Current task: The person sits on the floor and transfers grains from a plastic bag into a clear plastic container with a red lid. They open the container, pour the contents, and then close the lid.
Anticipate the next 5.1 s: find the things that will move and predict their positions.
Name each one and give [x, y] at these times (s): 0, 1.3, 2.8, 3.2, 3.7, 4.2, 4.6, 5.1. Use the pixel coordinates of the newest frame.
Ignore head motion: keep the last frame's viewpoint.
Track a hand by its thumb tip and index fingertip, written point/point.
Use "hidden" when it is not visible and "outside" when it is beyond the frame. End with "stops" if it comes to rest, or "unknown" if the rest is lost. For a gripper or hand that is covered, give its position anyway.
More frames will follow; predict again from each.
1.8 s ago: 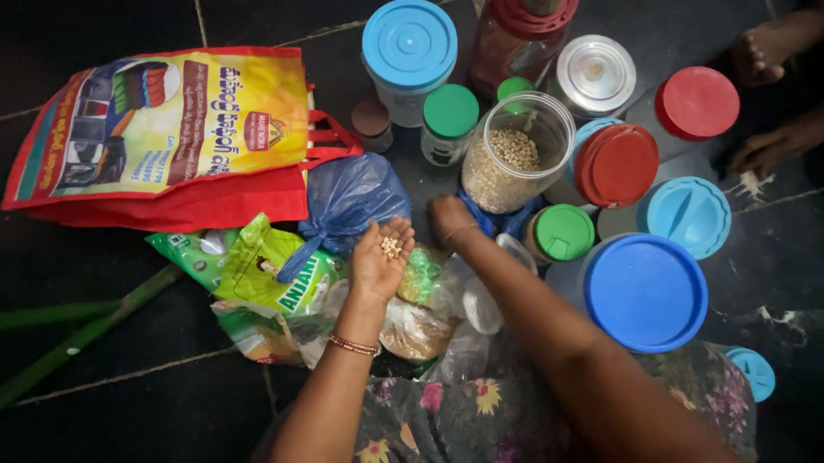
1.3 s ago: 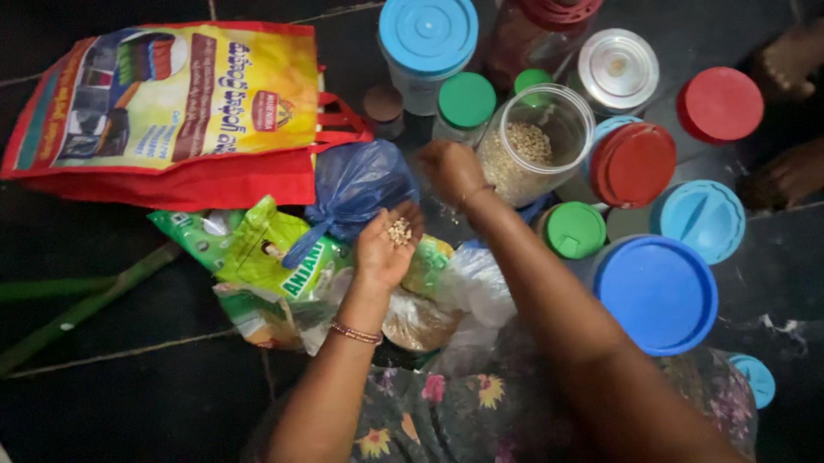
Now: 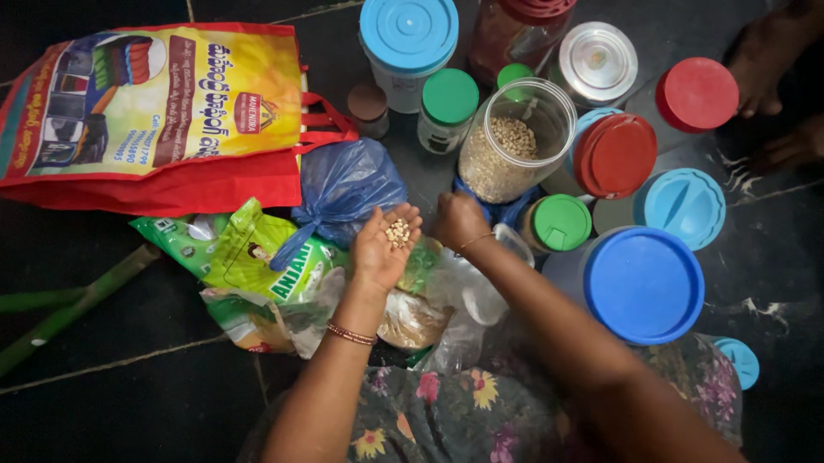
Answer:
handful of pale beans: [398, 233] [440, 243] [562, 155] hidden hidden hidden hidden hidden
orange-red jar lid: [617, 156] [617, 156] [617, 156] [617, 156] [605, 147] [630, 94] [535, 114] [546, 119]
left hand: [377, 206]/[406, 206] [399, 217]/[451, 212] [430, 222]/[428, 215] [434, 226]/[429, 219] [435, 227]/[428, 216] [433, 230]/[425, 219] [433, 234]/[424, 220] [556, 150]/[510, 67]
right hand: [436, 214]/[443, 210] [451, 267]/[452, 252] [591, 128]/[569, 132] [583, 84]/[566, 80] [571, 162]/[586, 165] [616, 128]/[627, 126] [533, 158]/[526, 148] [566, 145]/[563, 110]

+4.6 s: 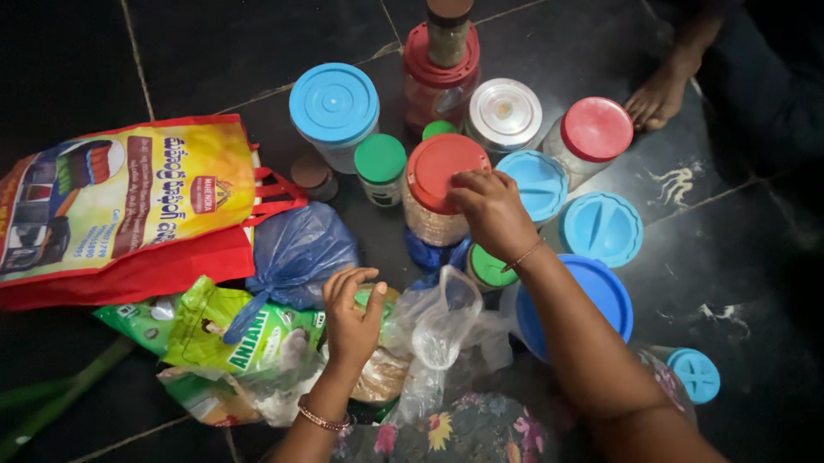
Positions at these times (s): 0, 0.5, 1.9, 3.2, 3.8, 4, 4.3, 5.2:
orange-red jar lid: [447, 172] [459, 176] [460, 182] [462, 181] [454, 184] [456, 184] [454, 182] [452, 212]
left hand: [382, 288]/[373, 276] [478, 198]/[423, 135] [476, 216]/[459, 138] [471, 225]/[443, 136] [467, 223]/[445, 141] [459, 228]/[444, 142] [462, 236]/[448, 137] [456, 256]/[448, 167]
right hand: [460, 207]/[452, 200] [495, 189]/[486, 159] [465, 232]/[478, 163] [464, 228]/[474, 161] [457, 233]/[470, 160] [458, 230]/[468, 162] [460, 228]/[467, 162] [482, 193]/[473, 173]

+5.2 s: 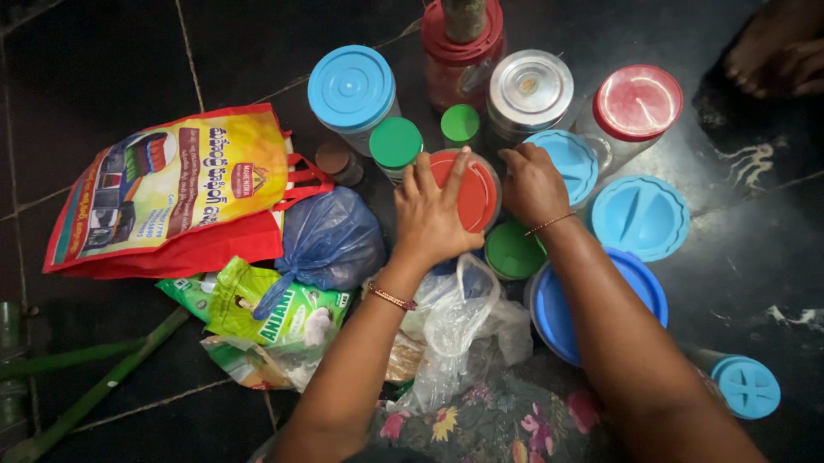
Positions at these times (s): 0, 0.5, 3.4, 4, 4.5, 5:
orange-red jar lid: [461, 192] [457, 213] hidden hidden hidden hidden
left hand: [476, 238]/[465, 145] [479, 249]/[460, 169] unknown
right hand: [510, 173]/[501, 152] [509, 171]/[504, 160] [679, 154]/[694, 141] [677, 151]/[696, 138] [674, 154]/[690, 139] [612, 176]/[626, 158]

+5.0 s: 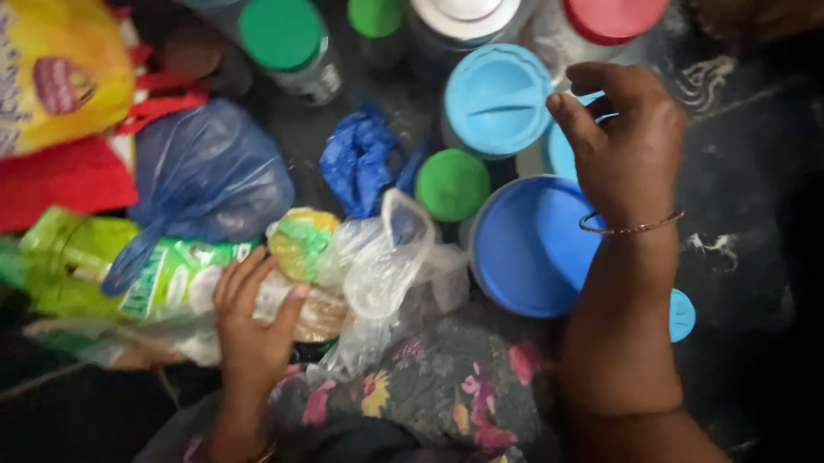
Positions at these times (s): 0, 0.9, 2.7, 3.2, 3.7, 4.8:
small empty clear jar: [379, 39] [379, 39] [379, 39] [379, 39] [379, 39] [381, 60]
left hand: [302, 288]/[275, 258] [305, 269]/[282, 240] [302, 261]/[280, 232] [301, 263]/[281, 235] [299, 265]/[276, 237] [274, 263]/[254, 237]
right hand: [552, 101]/[571, 74] [455, 212]/[418, 155] unknown

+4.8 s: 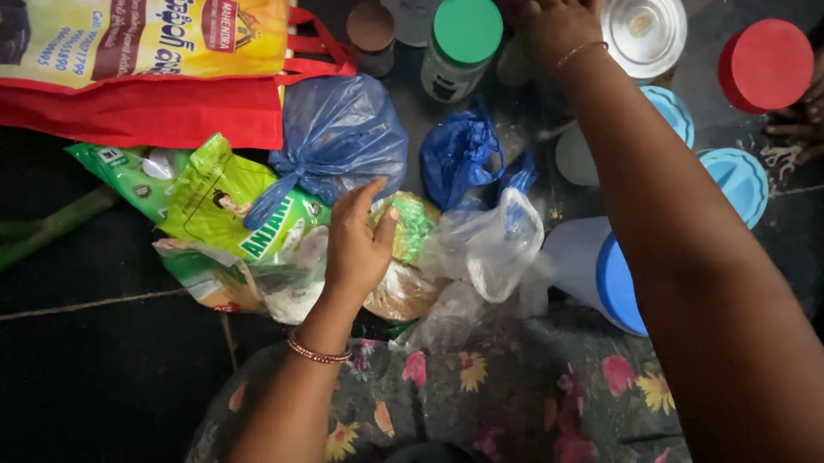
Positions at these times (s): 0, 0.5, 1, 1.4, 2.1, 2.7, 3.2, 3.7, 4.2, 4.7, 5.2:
small empty clear jar: [518, 59] [485, 134] [454, 214] [449, 212] [439, 223] [440, 219] [442, 225] [440, 229] [431, 201] [428, 215] [436, 222]
small green screw lid: hidden [522, 111] [513, 212] [504, 212] [492, 225] [491, 221] [497, 230] [494, 232] [674, 147] [660, 158] [658, 163]
left hand: [394, 212]/[382, 183] [419, 222]/[388, 172] [451, 245]/[419, 173] [436, 235]/[421, 181] [431, 246]/[416, 192] [425, 239]/[415, 188] [435, 247]/[419, 193] [435, 258]/[421, 201] [427, 245]/[408, 178] [427, 246]/[414, 176] [438, 257]/[422, 191]
right hand: [530, 38]/[532, 15] [519, 142]/[536, 87] [514, 226]/[511, 189] [496, 236]/[498, 183] [490, 261]/[491, 195] [485, 253]/[491, 185] [501, 260]/[481, 228] [499, 253]/[481, 238] [645, 169]/[692, 147] [631, 174]/[659, 164] [472, 269]/[480, 207]

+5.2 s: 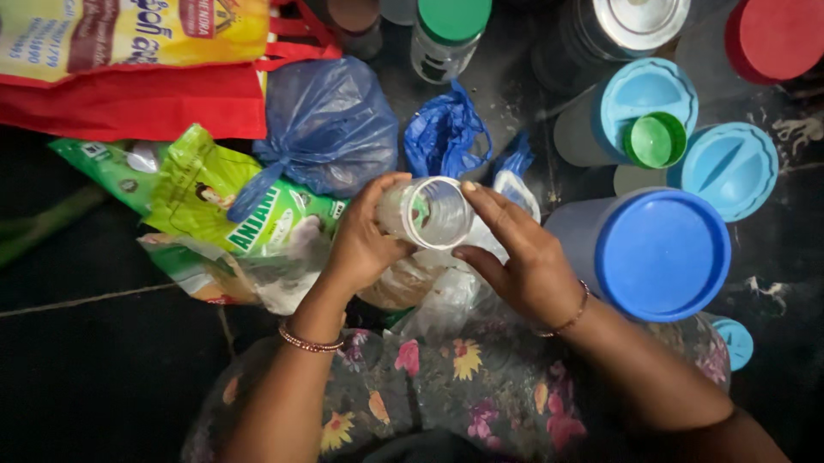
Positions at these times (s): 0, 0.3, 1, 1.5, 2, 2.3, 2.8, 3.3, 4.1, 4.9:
small empty clear jar: [424, 211] [454, 185] [483, 186] [476, 213] [480, 186] [492, 186] stops
empty clear plastic bag: [489, 238] [489, 238] [489, 238] [489, 238] [489, 238] [463, 268] [490, 293] [487, 284] stops
clear bag of white flour: [278, 279] [278, 279] [278, 279] [278, 279] [278, 279] [278, 279] [278, 279] [278, 279] [304, 293] [469, 210]
left hand: [427, 246]/[408, 179] [409, 237]/[383, 169] [379, 213]/[356, 165] [370, 206]/[349, 161] [355, 211]/[348, 183] [353, 207]/[346, 183] [352, 207]/[345, 183] [344, 200]/[335, 176] [320, 184]/[306, 159] [415, 241]/[416, 201]
right hand: [459, 259]/[464, 195] [466, 229]/[474, 207] [496, 222]/[505, 208] [490, 237]/[501, 230] [487, 212]/[497, 185] [454, 257]/[451, 220] [452, 315]/[428, 275] [399, 279]/[391, 265] [330, 323]/[321, 300] [536, 248]/[555, 247]

